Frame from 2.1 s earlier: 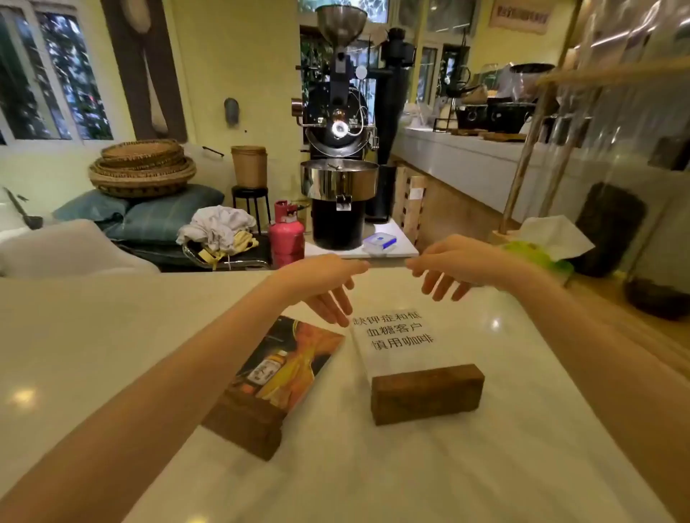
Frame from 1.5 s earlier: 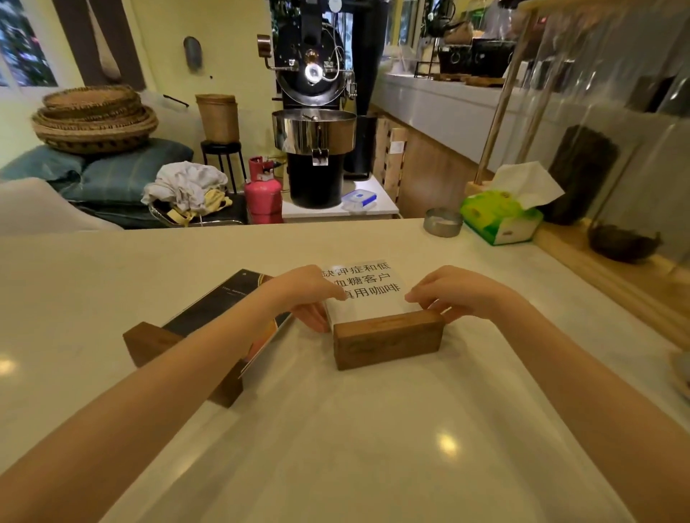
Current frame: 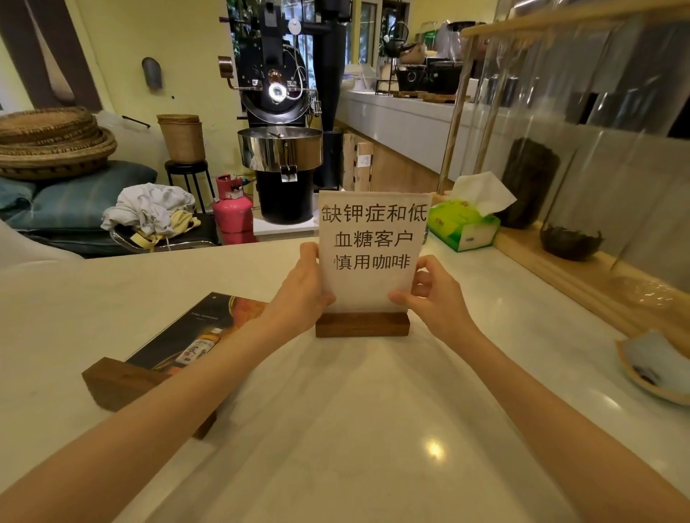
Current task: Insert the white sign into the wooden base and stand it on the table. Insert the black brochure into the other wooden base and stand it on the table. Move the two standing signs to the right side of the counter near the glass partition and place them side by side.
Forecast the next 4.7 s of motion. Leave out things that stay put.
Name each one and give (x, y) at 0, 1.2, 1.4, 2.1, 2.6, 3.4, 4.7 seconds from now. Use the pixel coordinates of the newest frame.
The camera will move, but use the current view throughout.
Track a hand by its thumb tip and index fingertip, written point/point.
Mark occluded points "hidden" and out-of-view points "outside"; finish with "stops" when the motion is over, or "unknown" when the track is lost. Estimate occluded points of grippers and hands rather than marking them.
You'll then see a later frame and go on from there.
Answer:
black and orange brochure in wooden base: (185, 352) (166, 365) (168, 363) (188, 299) (201, 282) (207, 287) (244, 277)
left hand: (333, 292)/(326, 255) (165, 324)/(170, 324) (162, 347)/(172, 336) (184, 308)/(182, 280) (203, 298)/(188, 276) (207, 301)/(189, 281) (243, 295)/(214, 265)
right hand: (390, 290)/(404, 269) (240, 345)/(250, 359) (224, 357)/(236, 358) (243, 311)/(263, 287) (262, 298)/(274, 274) (271, 304)/(284, 280) (409, 290)/(409, 263)

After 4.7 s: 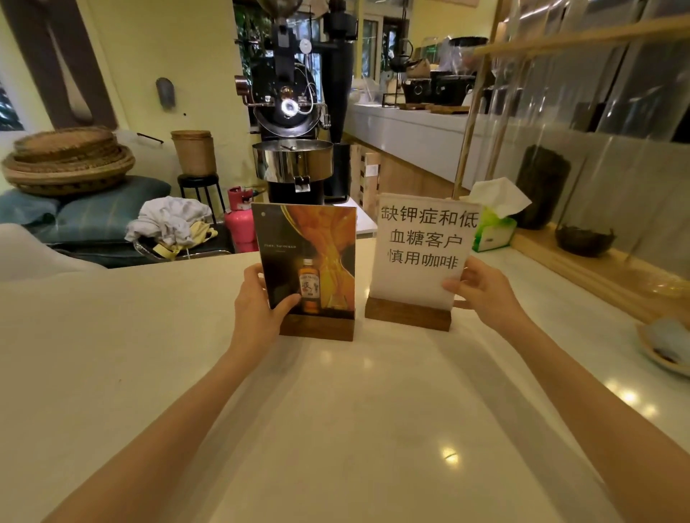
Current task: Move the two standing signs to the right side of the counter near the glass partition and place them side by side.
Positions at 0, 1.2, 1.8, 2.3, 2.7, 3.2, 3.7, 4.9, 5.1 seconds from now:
white sign with Chinese text in wooden base: (420, 262) (600, 253) (639, 255) (644, 252) (650, 246) (641, 252) stops
black and orange brochure in wooden base: (309, 272) (509, 227) (552, 222) (561, 222) (563, 220) (574, 214) (574, 214) (568, 216) (567, 216)
left hand: (298, 291)/(270, 265) (484, 248)/(470, 218) (525, 242)/(512, 214) (534, 240)/(522, 213) (542, 241)/(523, 212) (550, 305)/(567, 293) (548, 301)/(565, 290) (545, 272)/(546, 267) (545, 271)/(547, 266)
right hand: (445, 284)/(443, 260) (619, 277)/(619, 257) (650, 284)/(657, 264) (655, 283)/(664, 268) (659, 261)/(687, 231) (675, 201)/(666, 190) (676, 202)/(664, 194) (597, 195)/(608, 188) (598, 192)/(605, 187)

